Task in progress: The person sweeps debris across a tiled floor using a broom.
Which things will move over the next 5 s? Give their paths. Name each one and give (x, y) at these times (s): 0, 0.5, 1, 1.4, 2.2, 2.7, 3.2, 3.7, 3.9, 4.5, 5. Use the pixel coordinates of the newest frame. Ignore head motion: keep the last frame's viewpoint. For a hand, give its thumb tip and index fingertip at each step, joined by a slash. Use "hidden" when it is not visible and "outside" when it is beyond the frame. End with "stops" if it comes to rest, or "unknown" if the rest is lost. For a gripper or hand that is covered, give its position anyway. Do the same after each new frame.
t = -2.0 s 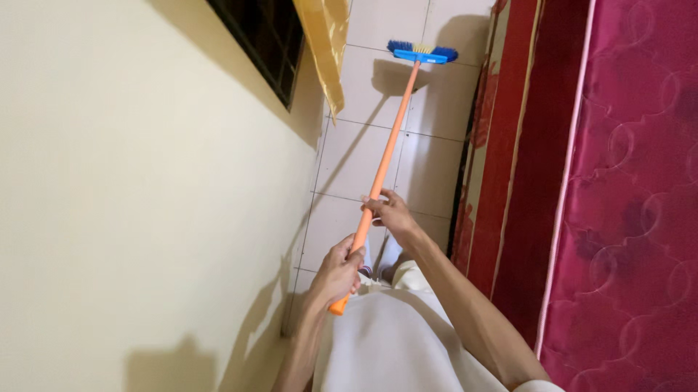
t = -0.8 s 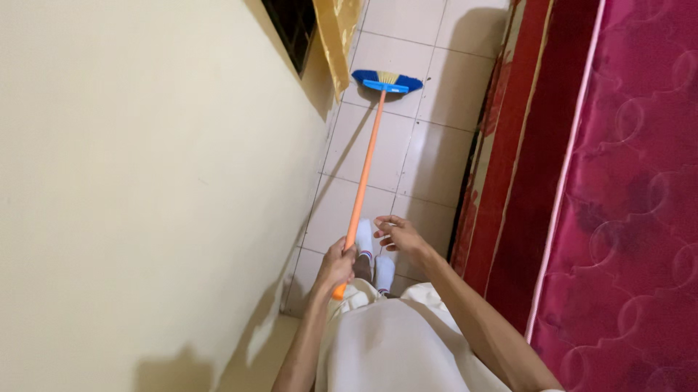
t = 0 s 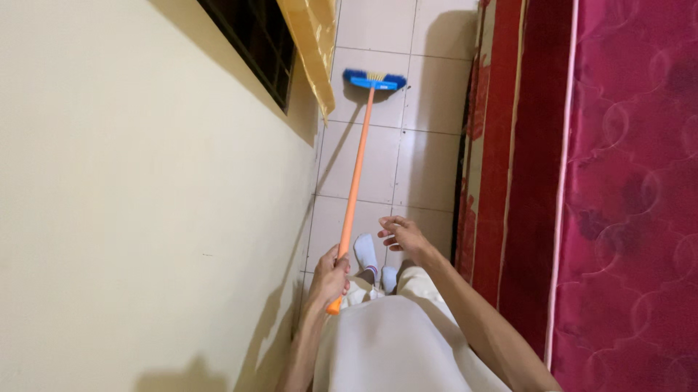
broom with orange handle and blue head: (357, 174) (360, 149) (381, 91) (369, 104) (385, 59) (368, 81) (367, 31) outside (358, 6) outside outside
left hand: (347, 256)/(350, 251) (352, 224)/(356, 224) (374, 152)/(375, 156) (363, 181)/(365, 185) (381, 123)/(384, 125) (361, 157)/(364, 154) (357, 100)/(360, 101) (358, 68)/(361, 74) (350, 75)/(354, 77) (363, 38)/(364, 42) (376, 11)/(380, 15)
right hand: (385, 222)/(382, 225) (376, 209)/(373, 211) (410, 170)/(404, 173) (387, 143)/(386, 149) (418, 133)/(415, 140) (397, 126)/(395, 135) (401, 96)/(398, 108) (394, 61)/(392, 75) (385, 56)/(384, 70) (391, 40)/(389, 55) (414, 10)/(411, 26)

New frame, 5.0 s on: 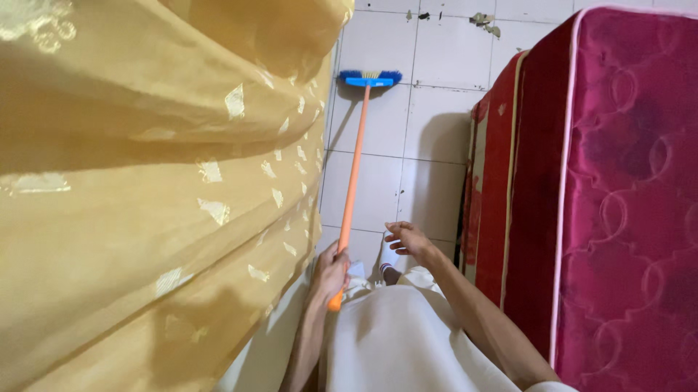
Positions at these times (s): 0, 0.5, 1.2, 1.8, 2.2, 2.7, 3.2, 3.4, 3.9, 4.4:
broom with orange handle and blue head: (354, 174) (356, 176) (364, 116) (345, 124) (350, 104) (355, 79) (347, 71) (349, 67) (372, 20) outside
left hand: (345, 252)/(351, 251) (352, 254)/(355, 247) (362, 183)/(364, 185) (338, 197)/(342, 194) (342, 168)/(345, 170) (346, 136)/(347, 141) (339, 140)/(343, 143) (341, 135)/(344, 136) (364, 86)/(365, 93) (381, 58)/(383, 64)
right hand: (389, 224)/(387, 229) (373, 221)/(373, 225) (389, 191)/(390, 195) (347, 177)/(344, 157) (353, 162)/(359, 161) (359, 147)/(364, 150) (362, 110)/(366, 116) (359, 105)/(364, 111) (388, 90)/(390, 99) (399, 73)/(399, 84)

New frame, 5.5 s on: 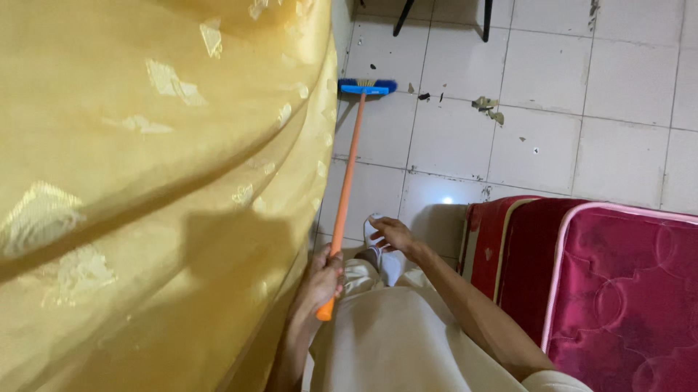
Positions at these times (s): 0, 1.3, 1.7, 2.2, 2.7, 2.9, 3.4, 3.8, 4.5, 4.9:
broom with orange handle and blue head: (348, 180) (416, 120) (459, 98) (507, 74) (547, 71) (534, 60) (494, 7) (471, 5) (525, 24) (499, 17)
left hand: (340, 253)/(345, 248) (412, 170)/(405, 131) (460, 116)/(452, 89) (502, 95)/(496, 79) (537, 110)/(546, 88) (514, 89)/(525, 71) (486, 32)/(486, 29) (467, 48)/(467, 29) (528, 51)/(523, 35) (501, 46)/(497, 28)
right hand: (370, 220)/(371, 226) (430, 161)/(435, 151) (481, 109)/(476, 119) (595, 43)/(541, 67) (613, 106)/(579, 89) (591, 76)/(571, 63) (570, 0)/(539, 9) (535, 9)/(517, 11) (597, 36)/(569, 40) (572, 31)/(546, 35)

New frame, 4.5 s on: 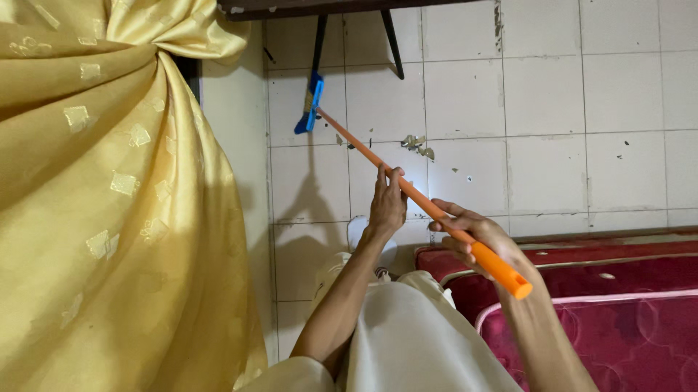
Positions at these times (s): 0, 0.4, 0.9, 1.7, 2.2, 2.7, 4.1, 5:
broom with orange handle and blue head: (395, 177) (368, 173) (402, 177) (387, 188) (434, 200) (480, 200) (519, 224) (448, 253)
left hand: (408, 187)/(401, 171) (383, 183)/(375, 168) (415, 194)/(412, 177) (399, 207)/(397, 191) (439, 215)/(437, 199) (482, 217)/(480, 197) (515, 236)/(520, 215) (443, 259)/(444, 241)
right hand: (449, 223)/(433, 205) (427, 215)/(412, 200) (462, 216)/(441, 210) (457, 231)/(435, 217) (492, 249)/(471, 231) (550, 268)/(524, 241) (566, 301)/(552, 268) (511, 311)/(487, 283)

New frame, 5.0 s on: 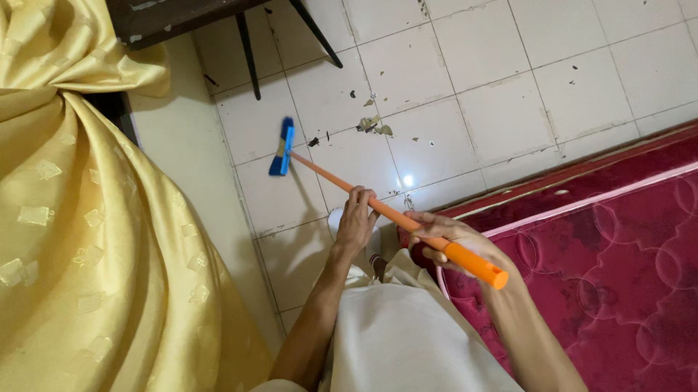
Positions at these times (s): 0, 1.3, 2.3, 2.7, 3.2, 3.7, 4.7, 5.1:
broom with orange handle and blue head: (369, 200) (427, 206) (333, 321) (314, 352) (306, 324) (291, 304) (301, 289) (290, 324)
pile of dry leaf debris: (373, 126) (368, 125) (356, 156) (356, 156) (356, 156) (356, 156) (301, 205) (245, 293)
left hand: (379, 211)/(373, 193) (420, 207)/(430, 194) (348, 306)/(348, 293) (324, 341)/(334, 327) (315, 330)/(325, 318) (298, 317)/(301, 301) (305, 317)/(309, 298) (303, 354)/(305, 316)
right hand: (418, 232)/(402, 215) (487, 311)/(473, 320) outside outside outside outside/(281, 384) (280, 371)/(283, 355) outside

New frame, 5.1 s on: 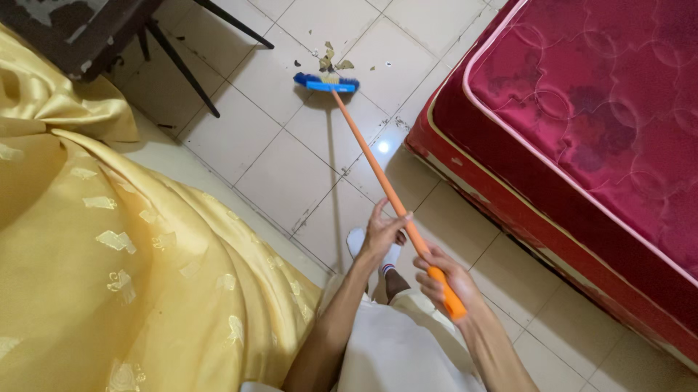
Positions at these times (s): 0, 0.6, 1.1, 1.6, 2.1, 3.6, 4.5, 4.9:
broom with orange handle and blue head: (382, 180) (381, 172) (398, 164) (392, 179) (401, 145) (406, 141) (390, 126) (357, 161)
left hand: (407, 217)/(386, 199) (403, 227)/(392, 211) (405, 213)/(394, 204) (410, 227)/(395, 214) (406, 204)/(415, 204) (405, 190)/(414, 192) (383, 179)/(394, 183) (362, 181)/(362, 175)
right hand: (427, 255)/(421, 245) (411, 238)/(402, 228) (438, 241)/(430, 229) (421, 263)/(415, 248) (422, 220)/(420, 211) (427, 216)/(423, 209) (403, 195)/(401, 196) (378, 237)/(380, 237)

